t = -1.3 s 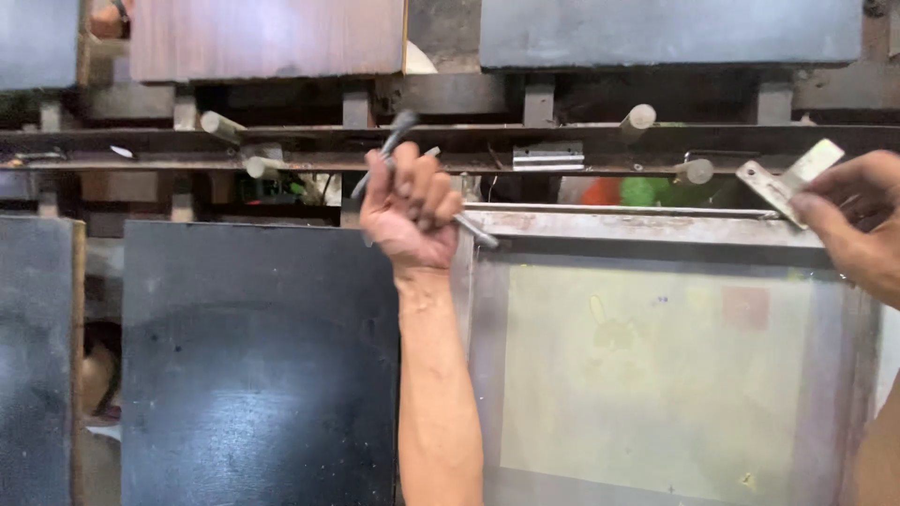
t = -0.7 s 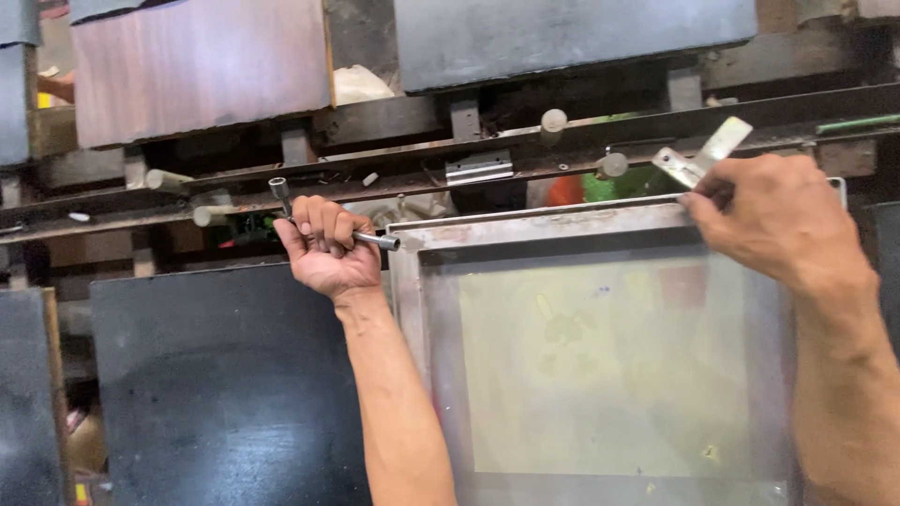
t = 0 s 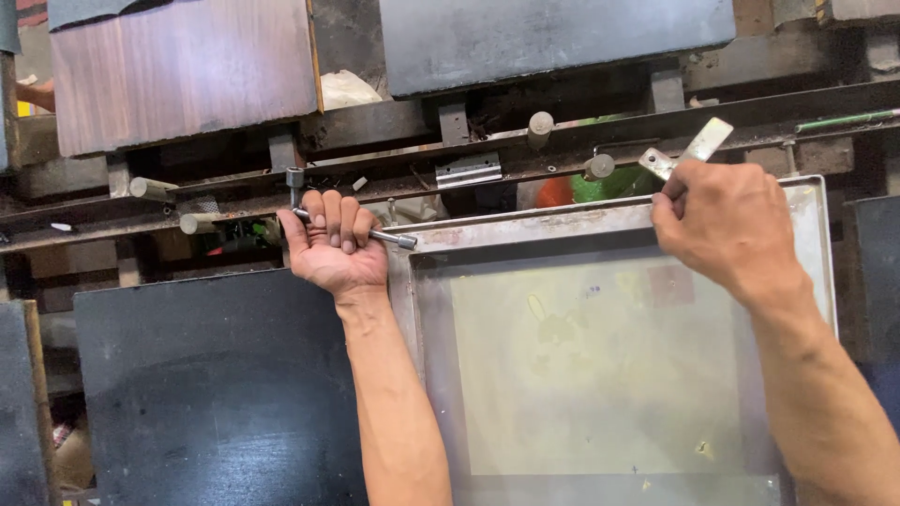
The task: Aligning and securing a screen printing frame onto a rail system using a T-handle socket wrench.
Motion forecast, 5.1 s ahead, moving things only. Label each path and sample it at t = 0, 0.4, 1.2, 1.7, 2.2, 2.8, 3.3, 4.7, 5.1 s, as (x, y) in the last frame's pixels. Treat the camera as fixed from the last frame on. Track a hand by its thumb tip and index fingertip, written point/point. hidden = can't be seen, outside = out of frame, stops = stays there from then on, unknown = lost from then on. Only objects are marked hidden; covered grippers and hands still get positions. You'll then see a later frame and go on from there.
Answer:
T-handle socket wrench: (345, 226) (348, 222) (354, 224) (318, 241) (326, 242) (335, 237) (339, 232) (343, 234) (348, 232)
T-shaped metal bracket: (686, 157) (687, 159) (688, 158) (689, 157) (687, 161) (681, 160) (685, 154) (663, 170) (665, 168)
left hand: (283, 208)/(319, 229) (284, 199)/(328, 222) (288, 196)/(333, 222) (274, 224)/(292, 245) (277, 226)/(300, 243) (277, 214)/(305, 236) (281, 212)/(311, 234) (279, 214)/(317, 234) (284, 211)/(323, 231)
right hand: (667, 198)/(674, 204) (648, 207)/(667, 207) (649, 201)/(669, 207) (665, 195)/(675, 204) (659, 198)/(673, 197) (657, 197)/(667, 204) (643, 199)/(653, 207) (644, 207)/(650, 205) (653, 200)/(644, 205)

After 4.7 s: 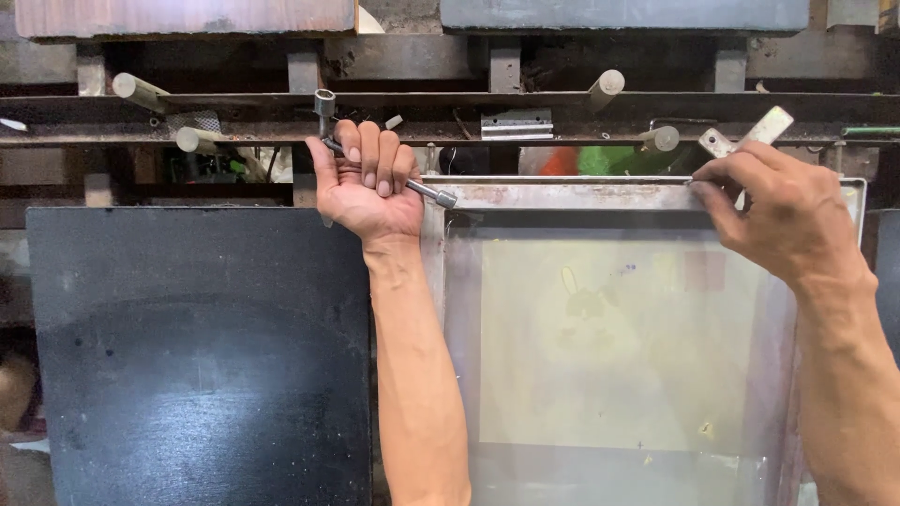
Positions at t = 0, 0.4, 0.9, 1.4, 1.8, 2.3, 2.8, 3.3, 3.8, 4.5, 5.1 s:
T-handle socket wrench: (382, 169) (390, 167) (394, 169) (381, 175) (380, 173) (385, 169) (391, 169) (392, 170) (343, 262) (252, 415) (252, 415)
T-shaped metal bracket: (745, 142) (745, 141) (747, 144) (742, 141) (737, 138) (743, 133) (743, 146) (739, 151) (758, 161) (758, 161) hidden
aluminum screen printing frame: (626, 382) (626, 382) (626, 382) (626, 382) (626, 382) (626, 382) (626, 382) (626, 382) (608, 375) (628, 475) outside
left hand: (311, 135)/(355, 164) (319, 130)/(363, 161) (323, 131)/(367, 162) (314, 137)/(360, 165) (310, 132)/(356, 162) (318, 129)/(364, 159) (320, 124)/(366, 157) (328, 118)/(378, 150) (349, 293)/(358, 283) (395, 434)/(385, 429) outside
right hand: (700, 182)/(708, 181) (709, 177)/(701, 181) (698, 182)/(706, 191) (665, 181)/(669, 191) (662, 178)/(671, 189) (663, 179)/(667, 195) (663, 183)/(681, 185) (688, 211)/(719, 207) (754, 469)/(794, 456) (779, 466)/(804, 460) outside/(528, 483)

